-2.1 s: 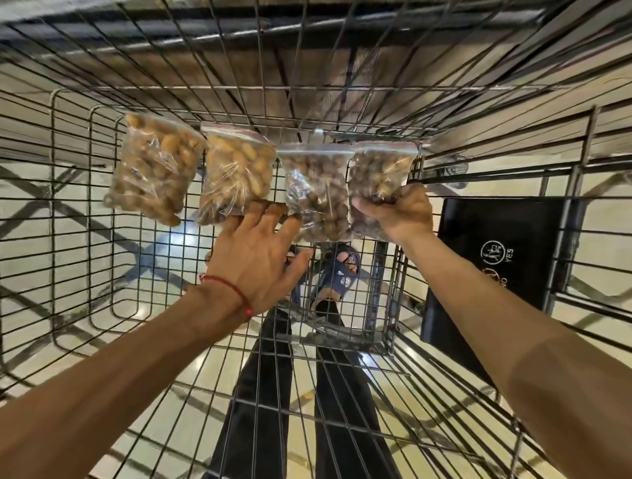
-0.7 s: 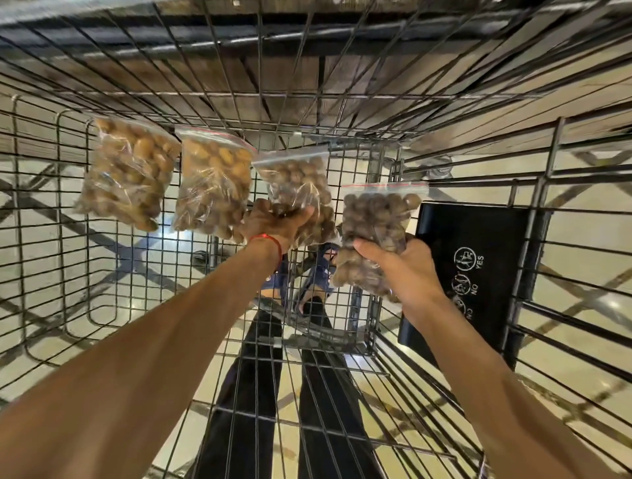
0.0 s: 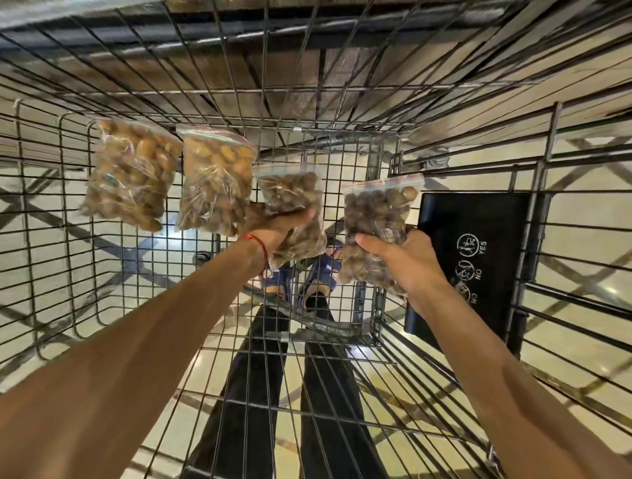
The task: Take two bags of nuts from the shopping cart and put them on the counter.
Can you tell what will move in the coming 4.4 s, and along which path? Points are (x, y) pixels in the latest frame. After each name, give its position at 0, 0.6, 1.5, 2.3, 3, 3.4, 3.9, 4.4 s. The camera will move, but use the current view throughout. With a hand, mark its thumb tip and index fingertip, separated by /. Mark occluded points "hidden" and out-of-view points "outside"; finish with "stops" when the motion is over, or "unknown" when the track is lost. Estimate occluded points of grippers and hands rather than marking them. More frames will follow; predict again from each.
bag of dark round nuts: (377, 233) (384, 242) outside hidden hidden hidden hidden hidden
bag of dark round nuts: (291, 212) (280, 255) outside hidden hidden hidden hidden hidden
left hand: (319, 207)/(299, 214) (295, 267)/(289, 258) outside unknown
right hand: (355, 237)/(367, 236) (358, 247)/(370, 236) outside unknown

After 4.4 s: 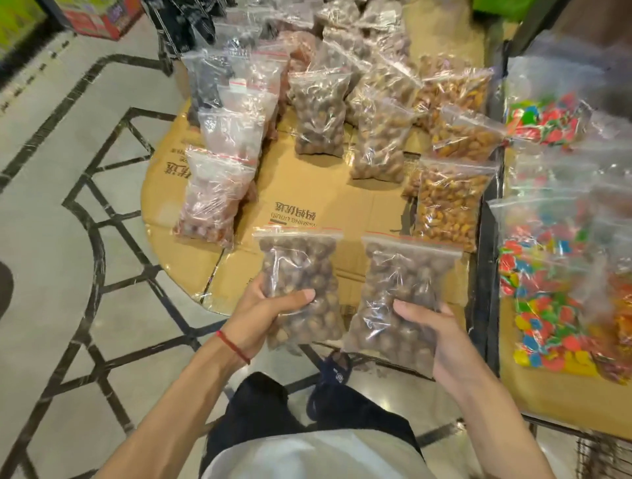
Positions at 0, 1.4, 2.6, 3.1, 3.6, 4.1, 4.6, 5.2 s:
bag of dark round nuts: (403, 301) (352, 218) (301, 164) (301, 179) (295, 188) stops
bag of dark round nuts: (300, 286) (313, 152) (320, 131) stops
left hand: (315, 303)/(303, 274) (315, 142)/(300, 140) (246, 212)/(242, 189) (241, 217)/(237, 194) (248, 217)/(244, 198) (280, 222)/(274, 200) (352, 262)/(347, 229) (414, 405)/(427, 359)
right hand: (393, 313)/(390, 287) (343, 225)/(350, 213) (295, 179)/(305, 162) (295, 190)/(317, 175) (298, 199)/(313, 178) (334, 227)/(347, 197) (393, 289)/(414, 256) (422, 453)/(468, 435)

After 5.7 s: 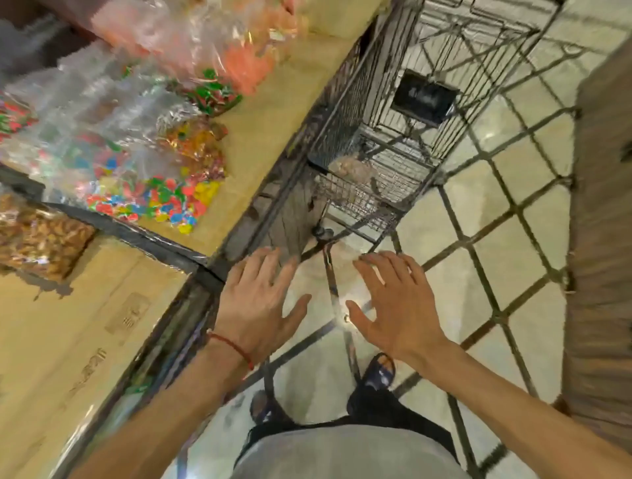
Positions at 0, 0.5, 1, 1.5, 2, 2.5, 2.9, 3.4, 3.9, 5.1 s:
bag of light brown oval nuts: (359, 173) (359, 173) (359, 173) (359, 173) (359, 173) (359, 173) (359, 173) (350, 170) (353, 168) (378, 148)
left hand: (304, 296)/(287, 267) (449, 223)/(428, 196) (454, 130)/(437, 111) (426, 98)/(401, 91) (415, 92)/(387, 105) (390, 132)/(365, 135) (373, 156)/(351, 156) (368, 171)/(355, 178) (368, 172)/(354, 181) (352, 180)/(341, 196)
right hand: (352, 298)/(362, 263) (488, 228)/(494, 203) (491, 133)/(499, 115) (455, 87)/(450, 79) (424, 86)/(407, 82) (398, 122)/(384, 116) (373, 156)/(364, 151) (351, 163)/(352, 165) (350, 167)/(351, 168) (376, 142)/(373, 147)

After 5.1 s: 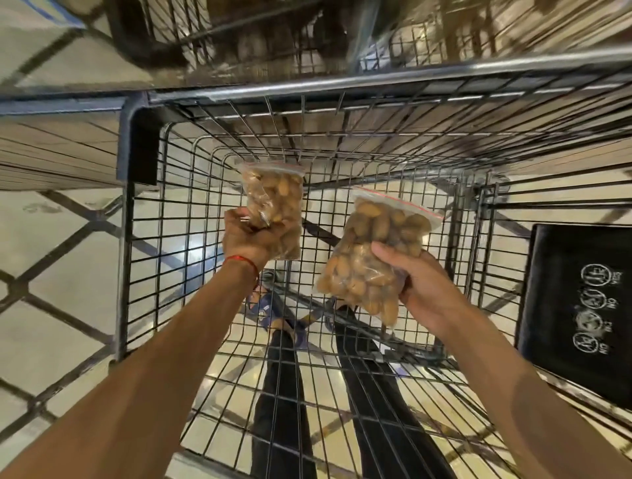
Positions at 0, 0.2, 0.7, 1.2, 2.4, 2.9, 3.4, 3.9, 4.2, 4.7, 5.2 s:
bag of light brown oval nuts: (375, 255) (382, 258) (423, 308) outside outside outside hidden hidden outside hidden outside
bag of light brown oval nuts: (274, 209) (283, 235) (267, 368) outside hidden hidden hidden hidden hidden hidden hidden
left hand: (287, 228)/(255, 220) (294, 254)/(285, 247) (288, 385)/(277, 332) unknown
right hand: (372, 252)/(365, 244) (378, 254)/(370, 243) (445, 337)/(414, 325) unknown

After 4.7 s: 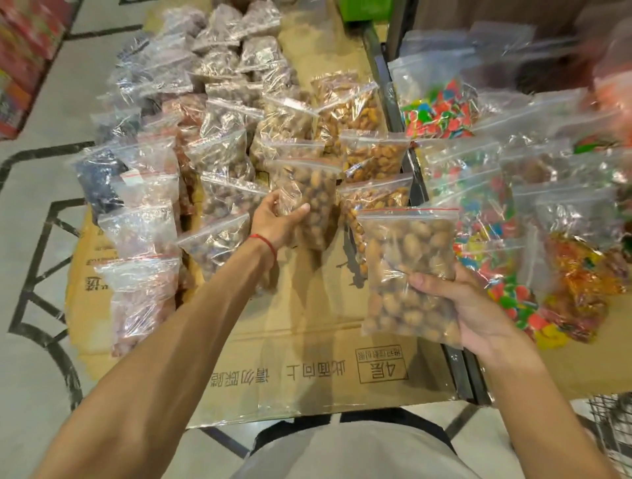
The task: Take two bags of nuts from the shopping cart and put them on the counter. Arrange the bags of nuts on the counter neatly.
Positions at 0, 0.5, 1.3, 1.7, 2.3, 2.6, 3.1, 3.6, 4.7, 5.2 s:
bag of light brown oval nuts: (411, 275) (390, 295) (313, 254) (294, 253) (211, 193) stops
left hand: (309, 207)/(291, 196) (300, 211)/(278, 207) (264, 294)/(254, 262) (255, 301)/(245, 274) (261, 302)/(250, 276) (260, 304)/(244, 272) (187, 285)/(179, 250) (141, 241)/(141, 208) (218, 146)/(205, 132) (220, 143)/(209, 136)
right hand: (417, 293)/(399, 258) (395, 300)/(387, 275) (322, 261)/(328, 239) (298, 260)/(312, 234) (324, 272)/(331, 243) (315, 294)/(319, 254) (254, 269)/(266, 230) (195, 235)/(224, 203) (223, 124)/(248, 109) (225, 125)/(249, 118)

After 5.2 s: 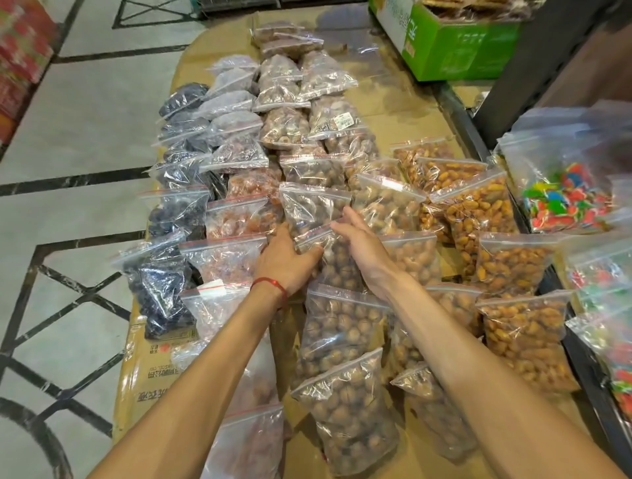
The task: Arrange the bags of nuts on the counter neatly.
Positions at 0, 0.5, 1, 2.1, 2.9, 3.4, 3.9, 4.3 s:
bag of dark round nuts: (349, 413) (349, 413) (349, 413) (349, 413) (354, 429) (355, 418) (360, 414) (360, 414)
bag of dark round nuts: (340, 324) (340, 324) (340, 324) (343, 330) (355, 339) (334, 331) (337, 323) (352, 317)
left hand: (325, 244)/(297, 226) (329, 247)/(302, 228) (328, 251)/(299, 225) (336, 352)/(312, 302) (348, 389)/(328, 357) (346, 369)/(312, 345) (335, 320)/(320, 310) (345, 320)/(320, 296)
right hand: (329, 221)/(344, 203) (337, 238)/(342, 220) (335, 241)/(346, 219) (366, 342)/(374, 304) (347, 384)/(362, 359) (355, 358)/(363, 320) (350, 318)/(373, 287) (362, 308)/(377, 292)

